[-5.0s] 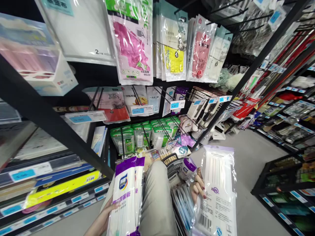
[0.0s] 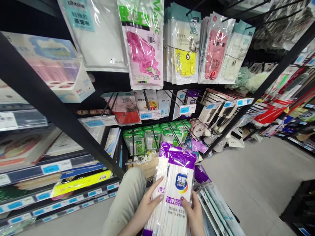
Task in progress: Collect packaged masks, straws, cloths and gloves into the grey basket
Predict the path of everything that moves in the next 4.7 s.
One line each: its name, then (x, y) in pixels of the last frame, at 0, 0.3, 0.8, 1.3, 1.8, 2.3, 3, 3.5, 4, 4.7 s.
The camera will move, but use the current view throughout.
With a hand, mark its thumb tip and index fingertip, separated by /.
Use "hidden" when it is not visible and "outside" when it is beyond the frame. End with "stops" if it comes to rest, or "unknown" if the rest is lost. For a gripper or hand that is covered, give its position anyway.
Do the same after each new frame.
purple and white straw pack: (177, 195) (178, 195) (179, 195) (184, 191) (164, 185) (169, 193) (172, 194) (210, 170) (196, 177) (195, 177)
purple and white straw pack: (159, 186) (159, 186) (160, 186) (158, 186) (153, 197) (146, 213) (148, 203) (148, 177) (139, 193) (146, 189)
left hand: (163, 193)/(163, 178) (164, 194)/(165, 183) (163, 195)/(166, 182) (158, 188)/(161, 177) (160, 190)/(160, 178) (160, 194)/(165, 179) (171, 187)/(176, 177) (148, 183)/(150, 175) (137, 201)/(137, 192) (145, 196)/(144, 189)
right hand: (182, 195)/(183, 189) (183, 196)/(183, 192) (184, 196)/(184, 191) (187, 197)/(195, 189) (158, 207)/(158, 191) (187, 170)/(187, 154) (187, 169)/(184, 154) (217, 168)/(219, 161) (195, 179)/(193, 177) (200, 179)/(199, 178)

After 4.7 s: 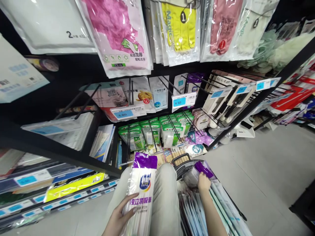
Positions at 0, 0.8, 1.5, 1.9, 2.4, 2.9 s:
purple and white straw pack: (140, 195) (185, 188) (175, 215) (178, 216) (174, 203) (202, 178)
left hand: (137, 206)/(138, 195) outside/(182, 218) outside/(163, 228) outside/(167, 216) (160, 223)/(168, 200) (129, 199)/(126, 185)
right hand: (204, 176)/(202, 175) (179, 208)/(182, 189) (209, 186)/(209, 169) (207, 189)/(205, 177) (197, 176)/(199, 164) (217, 179)/(221, 171)

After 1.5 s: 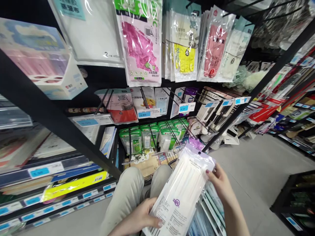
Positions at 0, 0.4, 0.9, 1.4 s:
purple and white straw pack: (181, 193) (184, 191) (179, 187) (199, 172)
left hand: (164, 228)/(170, 208) (167, 221)/(173, 199) (168, 202)/(173, 187) (132, 196)/(128, 184)
right hand: (206, 169)/(205, 160) (205, 167)/(203, 162) (197, 164)/(197, 156) (210, 171)/(213, 165)

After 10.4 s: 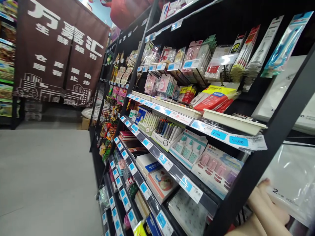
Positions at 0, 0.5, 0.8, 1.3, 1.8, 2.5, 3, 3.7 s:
white steamer cloth packs with teal label: hidden hidden hidden (299, 183) outside outside outside outside

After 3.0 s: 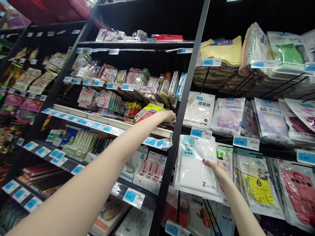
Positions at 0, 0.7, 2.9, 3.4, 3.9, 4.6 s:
white steamer cloth packs with teal label: (198, 166) (198, 167) outside outside hidden hidden
left hand: (178, 116)/(176, 117) (153, 125)/(155, 127) outside outside outside outside
right hand: (202, 160)/(206, 157) (203, 160)/(207, 158) outside outside outside unknown

